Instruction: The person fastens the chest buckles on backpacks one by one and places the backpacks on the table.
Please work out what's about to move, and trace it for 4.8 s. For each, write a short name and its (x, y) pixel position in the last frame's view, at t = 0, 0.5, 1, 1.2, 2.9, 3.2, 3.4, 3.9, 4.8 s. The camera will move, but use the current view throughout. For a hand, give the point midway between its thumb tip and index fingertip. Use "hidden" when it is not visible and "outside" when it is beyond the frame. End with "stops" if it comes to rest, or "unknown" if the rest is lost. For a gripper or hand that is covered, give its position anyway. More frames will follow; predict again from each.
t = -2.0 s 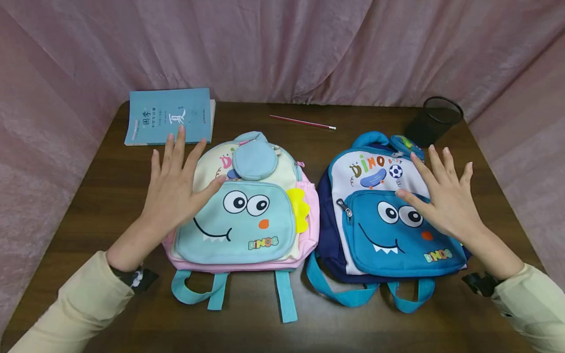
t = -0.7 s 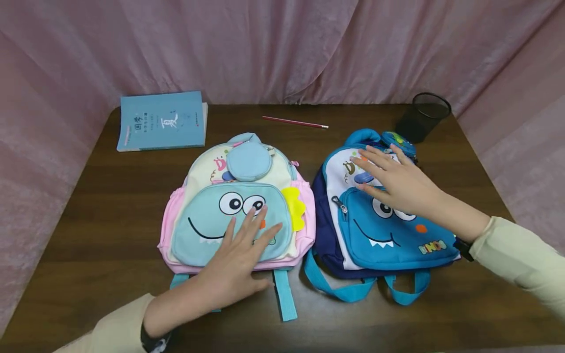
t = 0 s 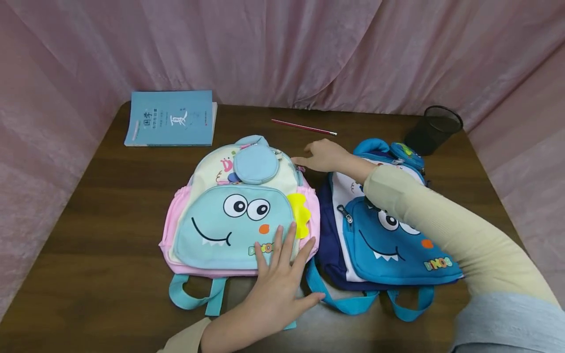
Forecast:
pink and mint dinosaur backpack: (241, 212) (241, 215) (242, 212) (243, 211) (186, 191) (194, 207) (219, 211) (253, 202) (257, 198)
left hand: (316, 266) (312, 250) (302, 231) (304, 229) (140, 230) unknown
right hand: (296, 159) (286, 179) (282, 169) (285, 173) (304, 191) (315, 195) (312, 210) (302, 223) (296, 206)

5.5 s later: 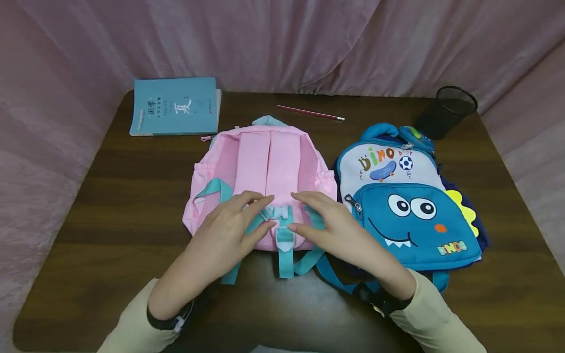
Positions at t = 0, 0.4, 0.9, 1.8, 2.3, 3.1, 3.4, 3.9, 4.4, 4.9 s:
left hand: (271, 212) (274, 214) (266, 221) (248, 206) (251, 209) (258, 206) (257, 199) (254, 199) (256, 204) (253, 212)
right hand: (290, 209) (277, 213) (272, 211) (264, 212) (275, 205) (274, 205) (274, 201) (274, 199) (273, 203) (267, 210)

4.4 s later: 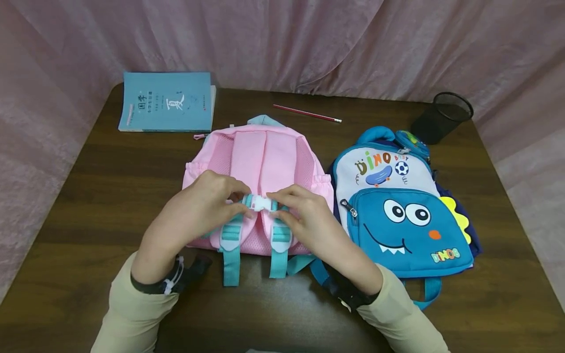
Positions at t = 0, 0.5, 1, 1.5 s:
left hand: (250, 208) (247, 215) (290, 224) (401, 257)
right hand: (268, 207) (261, 214) (285, 198) (391, 198)

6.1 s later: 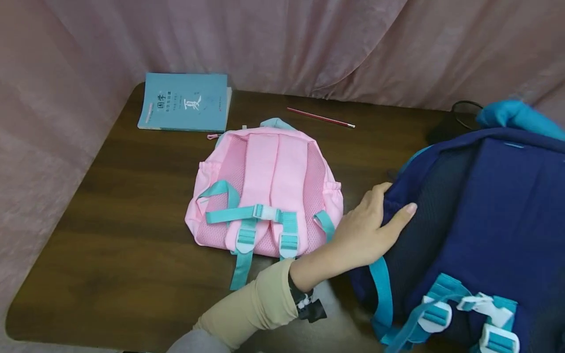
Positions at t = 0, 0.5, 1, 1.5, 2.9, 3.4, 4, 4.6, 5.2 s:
navy and teal dinosaur backpack: (481, 240) (443, 223) (425, 214) (421, 214) (423, 213) (423, 210) (419, 210) (419, 210) hidden
left hand: (397, 197) (381, 207) (374, 210) (399, 217) (413, 236) (420, 233) (425, 227) (425, 224) unknown

